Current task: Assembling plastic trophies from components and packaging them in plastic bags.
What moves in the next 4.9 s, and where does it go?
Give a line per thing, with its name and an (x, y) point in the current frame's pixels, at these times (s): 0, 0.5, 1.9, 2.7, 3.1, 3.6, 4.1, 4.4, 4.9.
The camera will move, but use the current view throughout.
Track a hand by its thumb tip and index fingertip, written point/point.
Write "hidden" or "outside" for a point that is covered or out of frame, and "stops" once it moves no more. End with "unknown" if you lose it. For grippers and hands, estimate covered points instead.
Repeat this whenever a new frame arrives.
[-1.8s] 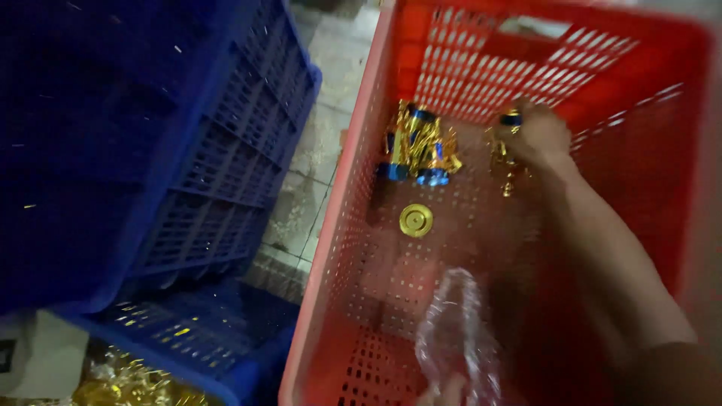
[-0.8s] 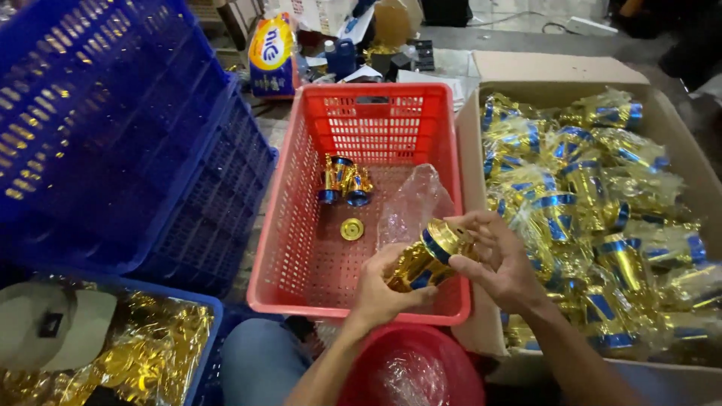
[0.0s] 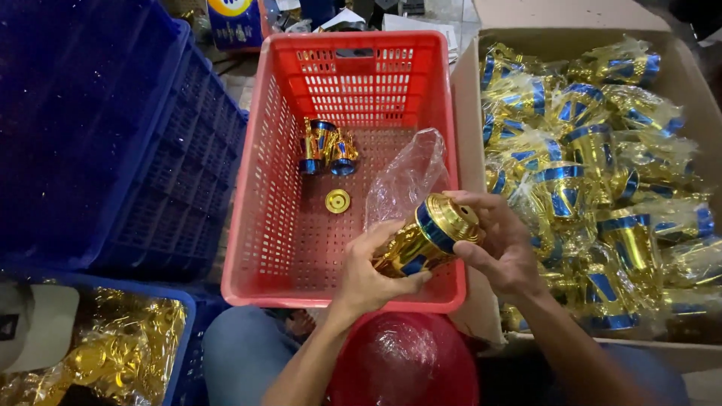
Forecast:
gold and blue plastic trophy cup: (426, 237) (428, 241) (528, 189) (457, 208) (432, 232) (459, 213) (414, 231) (430, 219) (408, 227)
clear plastic bag: (406, 180) (406, 183) (380, 197) (410, 255) (412, 272) (398, 249) (394, 240) (398, 231) (440, 238)
left hand: (431, 278)/(407, 226) (431, 284)/(410, 231) (378, 220)/(366, 194) (402, 234)/(384, 240) (381, 235)/(377, 240) (437, 260)/(429, 276) (362, 210)/(366, 214) (397, 235)/(399, 242) (436, 269)/(443, 269)
right hand: (453, 243)/(455, 197) (454, 251)/(456, 202) (529, 211)/(603, 165) (425, 231)/(481, 184) (432, 261)/(440, 219) (449, 214)/(511, 191) (405, 265)/(420, 210) (407, 242)/(448, 196) (403, 264)/(417, 241)

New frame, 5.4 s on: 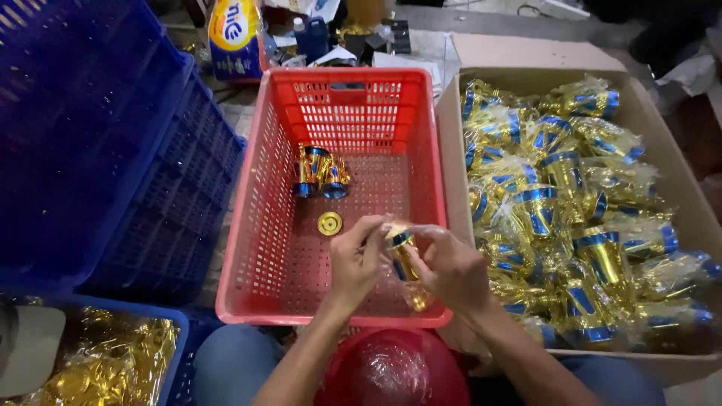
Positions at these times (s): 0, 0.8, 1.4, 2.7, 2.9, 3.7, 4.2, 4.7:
gold and blue plastic trophy cup: (406, 259) (411, 232) (388, 248) (410, 302) (408, 305) (405, 291) (395, 260) (399, 321)
clear plastic bag: (404, 254) (406, 228) (393, 239) (411, 294) (408, 300) (404, 284) (393, 262) (399, 319)
left hand: (385, 228)/(393, 227) (348, 225)/(348, 220) (347, 213)/(347, 236) (426, 287)/(421, 260) (422, 277)/(432, 279) (378, 260)/(396, 226) (418, 276)/(435, 236) (416, 275)/(429, 262)
right hand: (404, 251)/(419, 234) (465, 226)/(477, 235) (453, 236)/(452, 221) (431, 256)/(428, 277) (420, 266)/(415, 289) (412, 269)/(392, 258) (392, 305)/(383, 297) (398, 295)/(400, 308)

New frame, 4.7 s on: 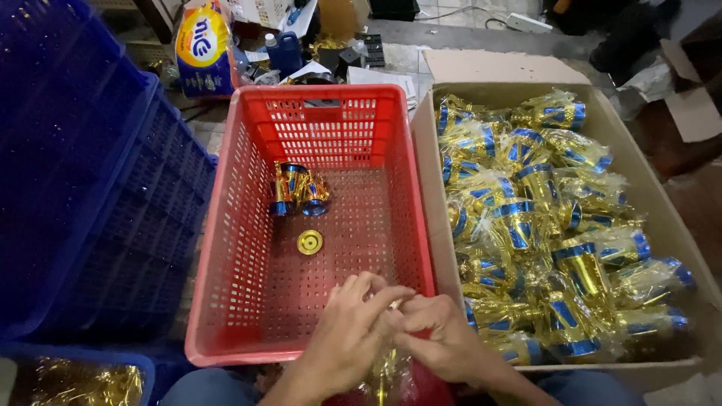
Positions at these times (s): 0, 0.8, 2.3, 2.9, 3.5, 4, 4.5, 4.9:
gold and blue plastic trophy cup: (387, 361) (399, 335) (393, 327) (397, 324) (396, 321) (396, 302) (387, 311) (395, 297)
clear plastic bag: (387, 359) (399, 330) (392, 321) (397, 319) (396, 316) (395, 298) (387, 307) (392, 292)
left hand: (402, 312)/(415, 292) (404, 323)/(406, 305) (382, 303)/(386, 298) (385, 302)/(388, 301) (388, 299)/(396, 306) (366, 280)/(370, 282) (373, 275)/(372, 290) (387, 300)/(383, 314)
right hand: (384, 332)/(387, 346) (396, 314)/(395, 318) (394, 297)/(388, 291) (398, 307)/(403, 305) (391, 309)/(384, 297) (406, 293)/(407, 294) (401, 296)/(383, 303) (393, 311)/(388, 303)

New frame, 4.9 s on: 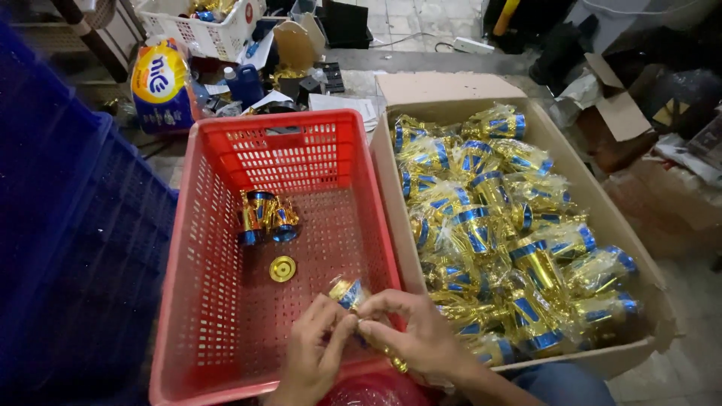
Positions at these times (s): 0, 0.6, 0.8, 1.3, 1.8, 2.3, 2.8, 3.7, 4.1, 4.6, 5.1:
gold and blue plastic trophy cup: (361, 314) (369, 316) (373, 320) (385, 345) (384, 351) (382, 351) (386, 350) (390, 344) (384, 337) (391, 329) (524, 153)
clear plastic bag: (358, 309) (367, 311) (370, 315) (385, 341) (383, 344) (381, 344) (385, 344) (390, 339) (383, 333) (391, 326) (521, 153)
left hand: (353, 317)/(351, 332) (360, 317)/(369, 302) (364, 312)/(375, 299) (378, 329)/(382, 321) (368, 313)/(369, 316) (368, 310)/(369, 315) (376, 308)/(375, 312) (371, 312)/(372, 317) (352, 307)/(363, 307) (368, 331)/(372, 327) (326, 299)/(327, 282)
right hand: (360, 327)/(355, 320) (363, 331)/(371, 330) (365, 330)/(368, 332) (375, 314)/(378, 322) (380, 321)/(380, 311) (372, 315)/(360, 300) (379, 312)/(378, 313) (391, 327)/(400, 324) (385, 334)/(391, 303) (373, 348)/(382, 282) (514, 176)/(545, 133)

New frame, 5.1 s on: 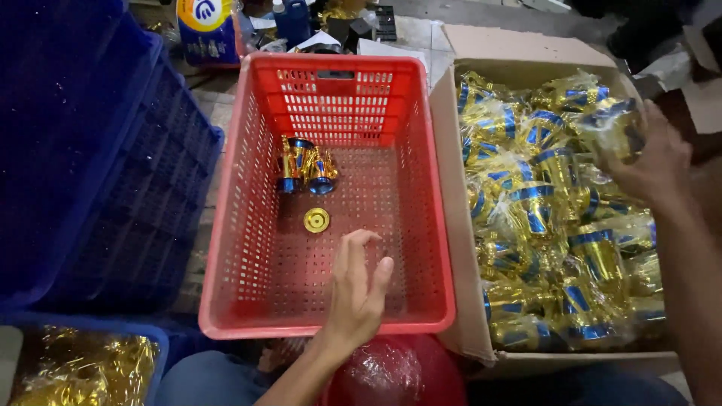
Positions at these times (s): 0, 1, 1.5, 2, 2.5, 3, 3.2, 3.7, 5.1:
clear plastic bag: hidden (379, 380) (379, 372) (400, 385) (418, 332) (400, 255) (400, 251) (396, 258) (420, 288)
left hand: (385, 259)/(381, 242) (289, 250)/(302, 248) (297, 256)/(307, 251) (352, 298)/(339, 296) (384, 296)/(384, 273) (335, 229)/(340, 223) (331, 229)/(339, 223) (324, 233)/(331, 227) (379, 272)/(377, 279)
right hand: (595, 155)/(644, 110) (374, 375)/(377, 363) (384, 363)/(384, 355) (424, 367)/(427, 380) (472, 293)/(472, 304) (474, 252)/(463, 251) (467, 248)/(484, 232) (452, 268)/(452, 268) (464, 277)/(454, 272)

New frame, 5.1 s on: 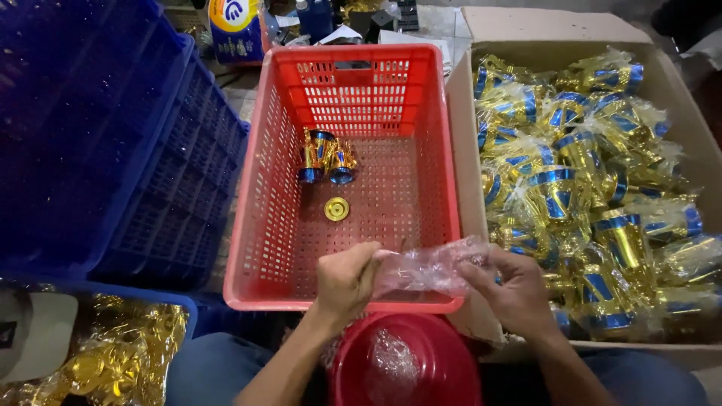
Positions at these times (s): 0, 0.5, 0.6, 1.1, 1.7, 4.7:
clear plastic bag: (426, 271) (422, 266) (426, 275) (463, 278) (417, 258) hidden
left hand: (384, 253)/(384, 261) (364, 230)/(368, 247) (363, 231)/(368, 249) (384, 281)/(389, 279) (354, 232)/(365, 236) unknown
right hand: (471, 261)/(463, 257) (491, 252)/(500, 285) (490, 255)/(488, 277) (523, 247)/(476, 273) (458, 276)/(462, 270) (351, 180)/(359, 171)

